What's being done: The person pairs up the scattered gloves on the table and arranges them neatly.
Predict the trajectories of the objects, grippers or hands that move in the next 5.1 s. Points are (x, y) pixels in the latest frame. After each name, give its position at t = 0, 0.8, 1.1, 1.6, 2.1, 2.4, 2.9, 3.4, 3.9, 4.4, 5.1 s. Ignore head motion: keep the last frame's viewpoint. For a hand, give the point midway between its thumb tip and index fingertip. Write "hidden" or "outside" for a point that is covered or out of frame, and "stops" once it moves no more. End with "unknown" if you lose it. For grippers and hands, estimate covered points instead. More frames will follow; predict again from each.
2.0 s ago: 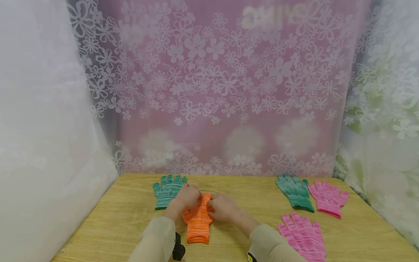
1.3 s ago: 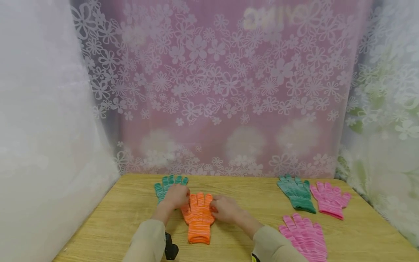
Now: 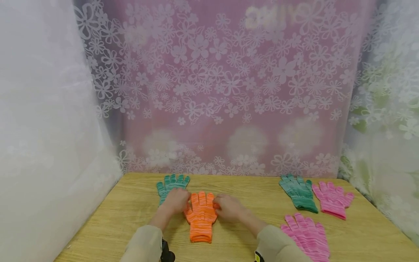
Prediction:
left hand: (192, 202) (197, 196) (199, 196) (195, 194) (197, 195) (197, 195) (199, 203) (199, 195) (205, 194) stops

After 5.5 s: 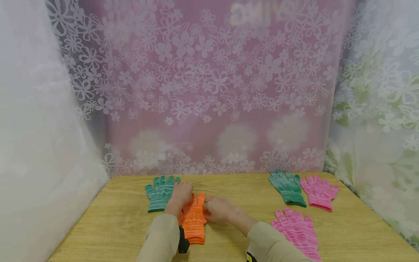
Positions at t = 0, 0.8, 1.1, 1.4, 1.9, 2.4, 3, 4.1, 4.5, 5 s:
left hand: (195, 194) (196, 197) (196, 198) (196, 197) (197, 200) (197, 201) (205, 236) (203, 241) stops
right hand: (210, 215) (211, 215) (210, 215) (210, 214) (210, 214) (213, 202) (211, 197) (204, 194) (204, 195) (205, 198)

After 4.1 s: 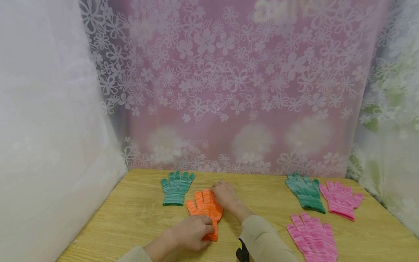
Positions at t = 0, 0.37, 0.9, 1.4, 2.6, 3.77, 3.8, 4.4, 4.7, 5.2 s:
right hand: (218, 192) (218, 194) (219, 196) (221, 195) (227, 194) (230, 197) (229, 197) (226, 197) (226, 197) (226, 201)

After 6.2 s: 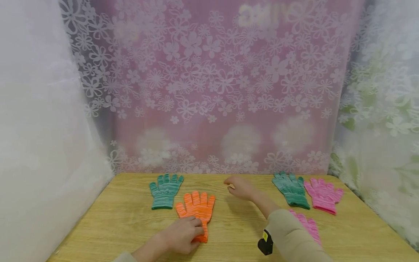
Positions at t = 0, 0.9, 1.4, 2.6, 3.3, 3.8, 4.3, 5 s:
pink knit glove: (323, 196) (323, 196) (323, 196) hidden (324, 197) (326, 199) (325, 201) (320, 188)
right hand: (230, 186) (275, 182) (294, 186) unknown

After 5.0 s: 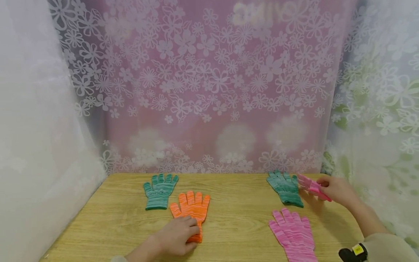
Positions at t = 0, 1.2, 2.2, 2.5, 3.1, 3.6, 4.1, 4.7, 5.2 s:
pink knit glove: (313, 187) (249, 187) (229, 207) (229, 211) (229, 217) stops
left hand: (203, 241) (202, 239) (212, 225) (213, 227) (219, 228) (226, 241) (225, 244) stops
right hand: (320, 187) (259, 183) (238, 215) (235, 221) (232, 229) (238, 234) (258, 219) (291, 234) (296, 240)

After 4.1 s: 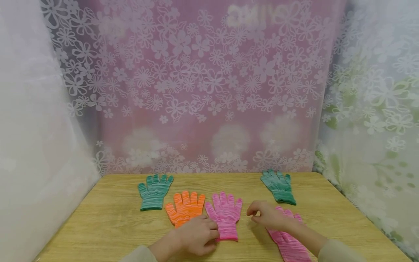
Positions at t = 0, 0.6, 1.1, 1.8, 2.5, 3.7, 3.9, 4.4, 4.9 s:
pink knit glove: (288, 233) (288, 233) (286, 233) (276, 222) (243, 212) (224, 215) stops
right hand: (253, 217) (284, 231) (289, 236) (278, 217) (247, 207) (228, 216) (227, 217) (229, 216) (241, 235)

